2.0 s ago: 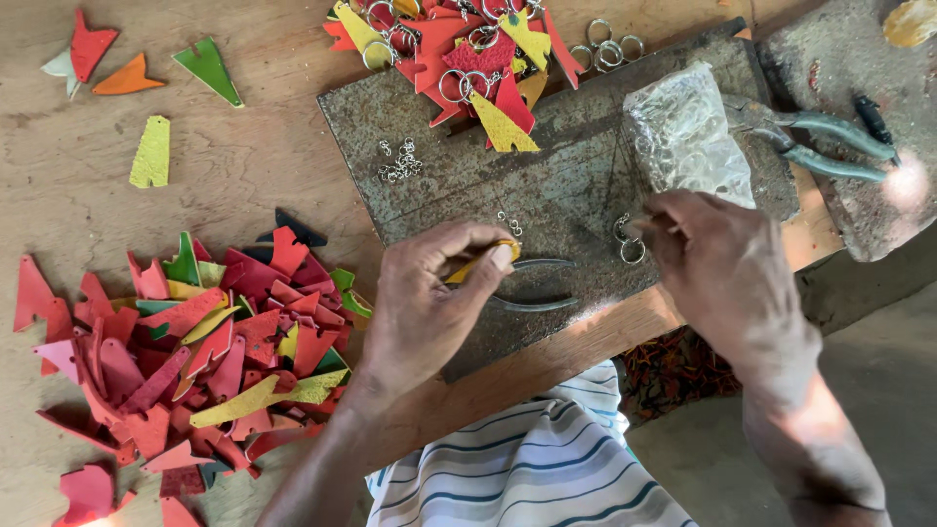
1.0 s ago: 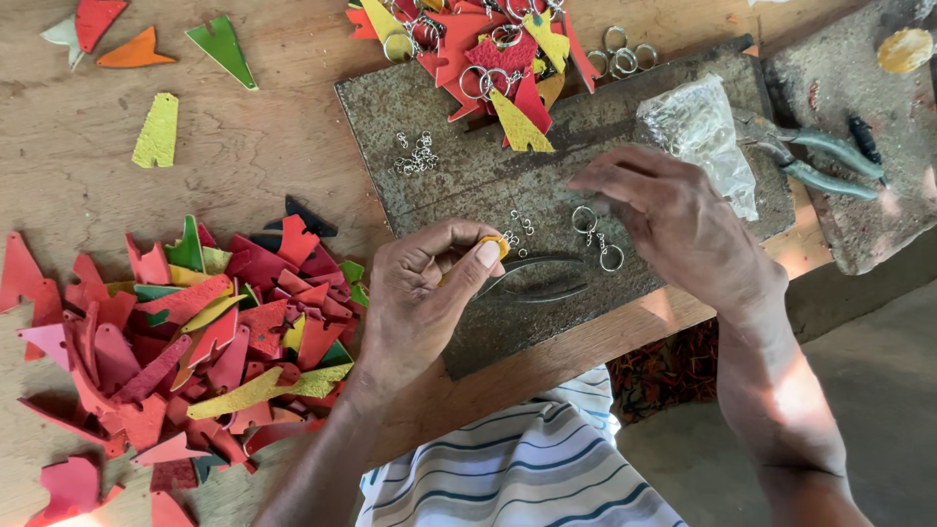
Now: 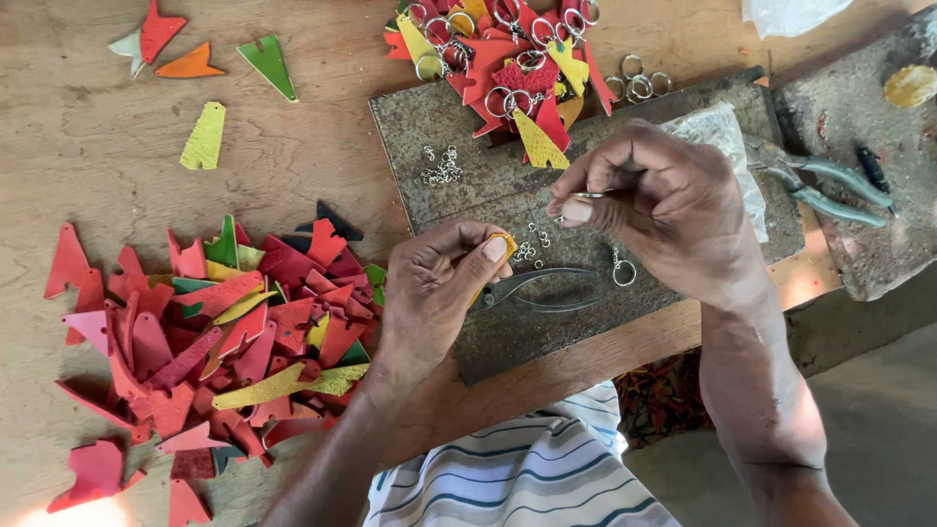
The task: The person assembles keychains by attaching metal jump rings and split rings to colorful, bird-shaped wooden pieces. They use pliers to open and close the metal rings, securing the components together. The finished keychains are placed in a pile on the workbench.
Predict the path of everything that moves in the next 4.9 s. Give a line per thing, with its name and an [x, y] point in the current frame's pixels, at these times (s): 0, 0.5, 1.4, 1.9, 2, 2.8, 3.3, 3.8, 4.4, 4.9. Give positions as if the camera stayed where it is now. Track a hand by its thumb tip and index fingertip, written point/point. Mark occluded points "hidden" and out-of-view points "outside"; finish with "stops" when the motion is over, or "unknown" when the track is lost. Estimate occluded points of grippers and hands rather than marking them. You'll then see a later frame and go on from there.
yellow bird-shaped piece: [499, 247] [496, 242] [484, 267] [484, 267] [484, 268] [492, 244] [481, 233] [460, 263] [442, 255] [431, 248]
dark metal pliers: [533, 288] [533, 288] [533, 288] [533, 288] [533, 288] [533, 288] [533, 288] [533, 288] [512, 280] [542, 289]
metal key ring with chain: [586, 196] [546, 193] [529, 211] [529, 214] [530, 213] hidden hidden hidden hidden hidden
left hand: [497, 244]/[508, 251] [493, 242]/[504, 247] [489, 239]/[501, 235] [489, 240]/[501, 237] [488, 242]/[502, 238] [490, 245]/[502, 235] [484, 242]/[492, 227] [477, 243]/[478, 220] [463, 233]/[462, 211] [453, 225]/[451, 207]
right hand: [573, 203]/[595, 192] [532, 201]/[551, 187] [522, 221]/[541, 205] [522, 227]/[540, 207] [522, 225]/[540, 205] [504, 236]/[503, 223] [531, 245]/[528, 222] [536, 333]/[512, 274] [539, 323]/[528, 269] [566, 315]/[565, 295]

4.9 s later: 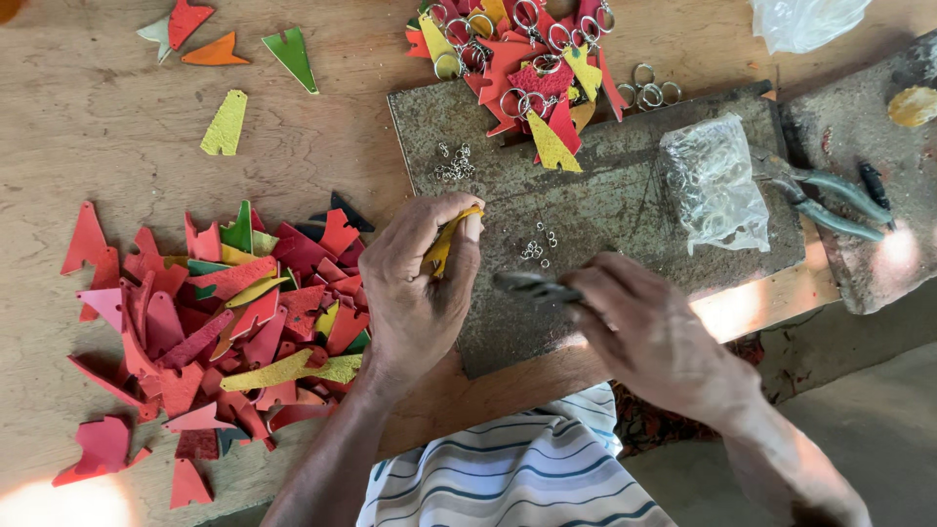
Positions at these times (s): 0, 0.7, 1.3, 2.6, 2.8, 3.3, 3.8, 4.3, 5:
yellow bird-shaped piece: [447, 242] [500, 233] [490, 247] [482, 255] [481, 256] [505, 238] [524, 263] [523, 244] hidden
dark metal pliers: [549, 290] [582, 244] [555, 241] [546, 239] [550, 235] [556, 242] [580, 216] [570, 241] [564, 240]
left hand: [469, 220]/[468, 202] [492, 251]/[497, 217] [500, 247]/[494, 221] [492, 245]/[488, 226] [497, 240]/[498, 210] [495, 259]/[500, 230] [511, 277]/[512, 276] [505, 271]/[516, 234] [505, 272]/[510, 235]
right hand: [573, 316]/[573, 295] [601, 268]/[582, 241] [596, 272]/[554, 219] [586, 252]/[562, 216] [595, 251]/[562, 218] [608, 271]/[574, 226] [624, 214]/[597, 188] [627, 264]/[575, 220] [618, 256]/[580, 219]

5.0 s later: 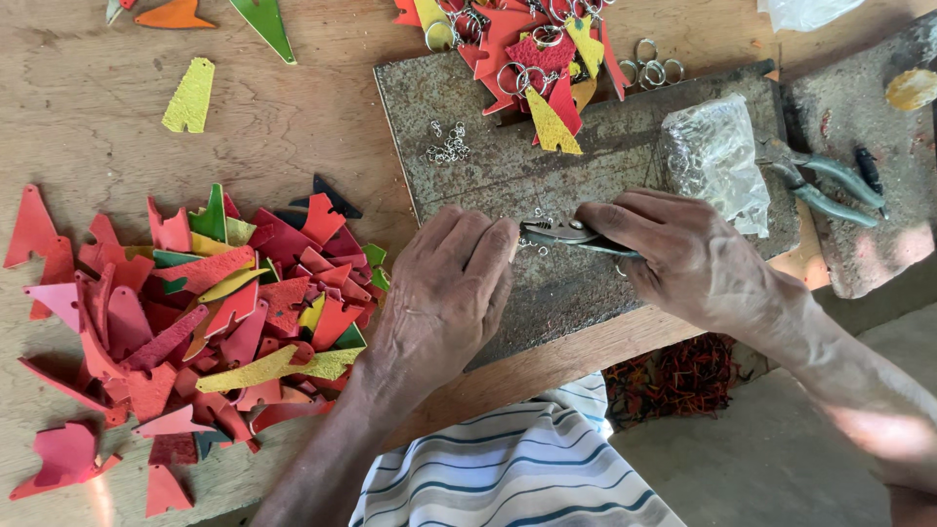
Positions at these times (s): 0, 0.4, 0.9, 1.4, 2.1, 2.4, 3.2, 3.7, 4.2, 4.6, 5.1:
dark metal pliers: [574, 237] [567, 241] [587, 232] [583, 243] [577, 237] [574, 236] [569, 234] [567, 228] [625, 227] [595, 248] [575, 246]
left hand: [505, 267]/[512, 229] [505, 272]/[510, 249] [488, 261]/[530, 229] [501, 273]/[529, 234] [504, 273]/[520, 228] [510, 272]/[520, 236] [506, 270]/[515, 235] [507, 266]/[521, 231] [513, 252]/[542, 236] [514, 254]/[534, 239] [516, 242]/[524, 226]
right hand: [621, 248]/[584, 209] [612, 231]/[592, 219] [634, 231]/[611, 196] [632, 246]/[609, 206] [626, 231]/[606, 202] [616, 217]/[605, 205] [612, 217]/[598, 205] [607, 190]/[602, 185] [592, 253]/[596, 248] [566, 260]/[573, 233] [603, 261]/[588, 226]

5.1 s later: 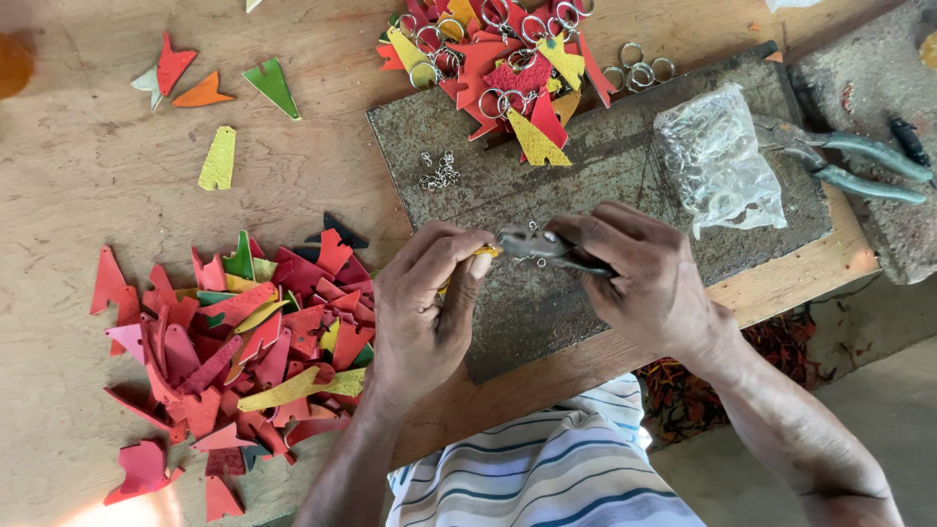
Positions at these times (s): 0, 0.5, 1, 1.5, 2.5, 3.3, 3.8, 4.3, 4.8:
yellow bird-shaped piece: [482, 253] [493, 241] [491, 234] [508, 248] [539, 284] [527, 292] [534, 297] [534, 297] [515, 276]
dark metal pliers: [553, 250] [533, 214] [529, 201] [518, 198] [521, 244] [543, 275] [546, 279] [548, 278] [540, 327]
left hand: [487, 253]/[490, 237] [480, 266]/[490, 221] [480, 277]/[481, 209] [482, 277]/[493, 236] [528, 315]/[530, 280] [510, 306]/[506, 282] [521, 315]/[513, 290] [521, 314]/[515, 287] [500, 291]/[497, 263]
right hand: [584, 262]/[561, 230] [504, 252]/[505, 239] [502, 244]/[503, 238] [534, 257]/[518, 244] [568, 280]/[554, 275] [526, 254]/[537, 234] [529, 246]/[544, 244] [530, 245]/[545, 248] [558, 337]/[545, 296]

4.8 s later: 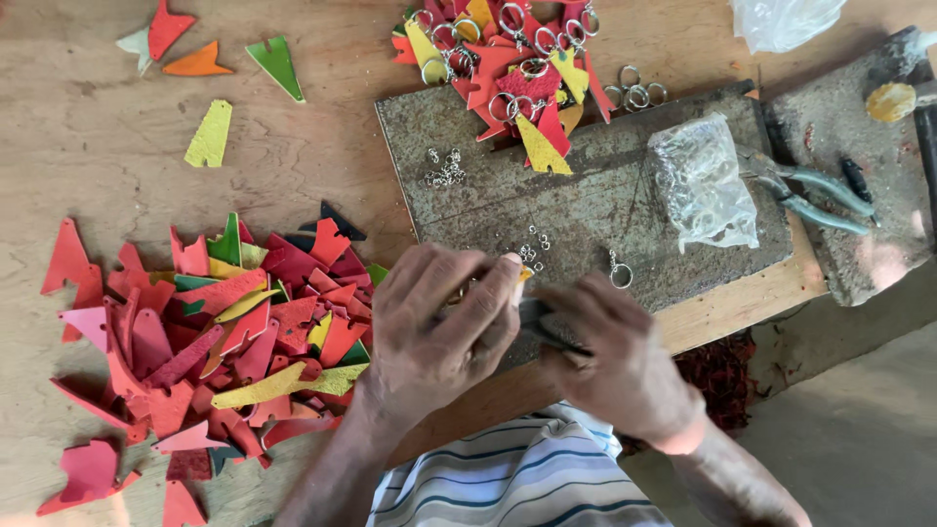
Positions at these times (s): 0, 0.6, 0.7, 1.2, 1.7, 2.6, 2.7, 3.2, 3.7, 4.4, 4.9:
yellow bird-shaped piece: [523, 274] [545, 301] [565, 310] [535, 81] stops
dark metal pliers: [546, 325] [513, 305] stops
red bird-shaped piece: [329, 243] [329, 243] [329, 243] [350, 241] [347, 245] [461, 234] [456, 231] [458, 236] [468, 245] [310, 231] [346, 214]
black bird-shaped piece: [341, 221] [341, 221] [341, 221] [341, 221] [359, 222] [315, 190] stops
small metal jump ring: hidden hidden hidden hidden hidden [522, 206] [497, 187] [472, 188] [487, 203] [381, 226] [420, 224]
left hand: [511, 287]/[515, 257] [555, 302]/[551, 270] [544, 298]/[542, 265] [356, 258]/[346, 210] [354, 250]/[348, 233] [467, 251]/[448, 227] [468, 251]/[455, 215] [462, 239]/[449, 209] [469, 244]/[461, 219] [298, 219]/[296, 203] [353, 213]/[337, 188]
right hand: [555, 337]/[547, 295] [542, 301]/[555, 259] [562, 308]/[563, 278] [619, 166]/[623, 125] [572, 259]/[562, 247] [544, 201]/[530, 199] [525, 192]/[508, 189] [504, 183]/[499, 177] [496, 210]/[500, 199] [471, 241]/[441, 216] [412, 247]/[384, 218]

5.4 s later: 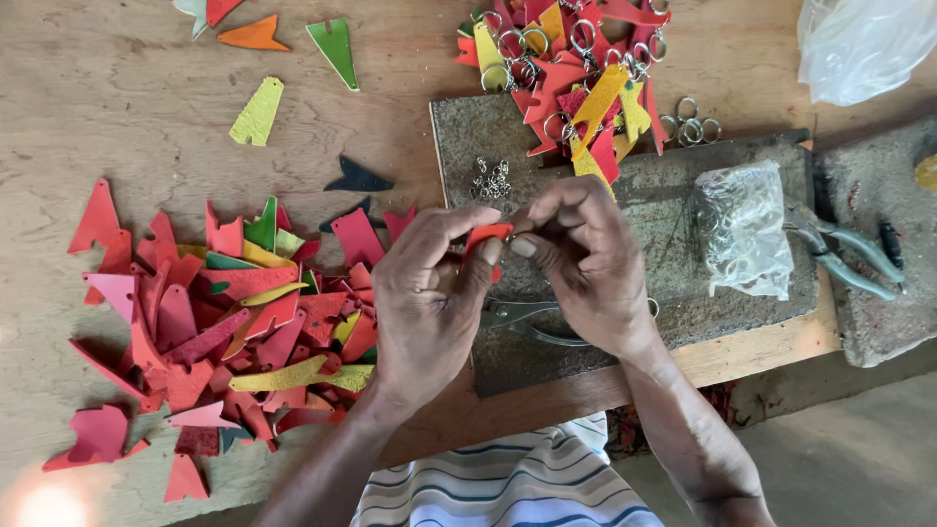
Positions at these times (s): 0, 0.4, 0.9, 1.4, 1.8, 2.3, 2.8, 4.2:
metal key ring with chain: [651, 307] [651, 307] [651, 307] [651, 307] [651, 307] [651, 307] [651, 307] [572, 255]
red bird-shaped piece: [489, 243] [512, 264] [511, 279] [555, 274] [551, 290] [541, 288] [553, 290] [545, 265]
small metal jump ring: [511, 237] [533, 245] [544, 283] [566, 270] [559, 268] [548, 262] [567, 274] [552, 266]
left hand: [497, 246]/[496, 210] [512, 258]/[520, 239] [540, 289]/[537, 276] [549, 289]/[550, 263] [543, 277]/[544, 260] [534, 267]/[537, 255] [550, 281]/[553, 264] [544, 294]/[543, 263]
right hand: [521, 239]/[540, 211] [541, 252]/[564, 216] [546, 282]/[547, 276] [569, 281]/[572, 269] [618, 244]/[609, 234] [586, 262]/[586, 245] [661, 320]/[670, 290] [573, 262]/[579, 246]

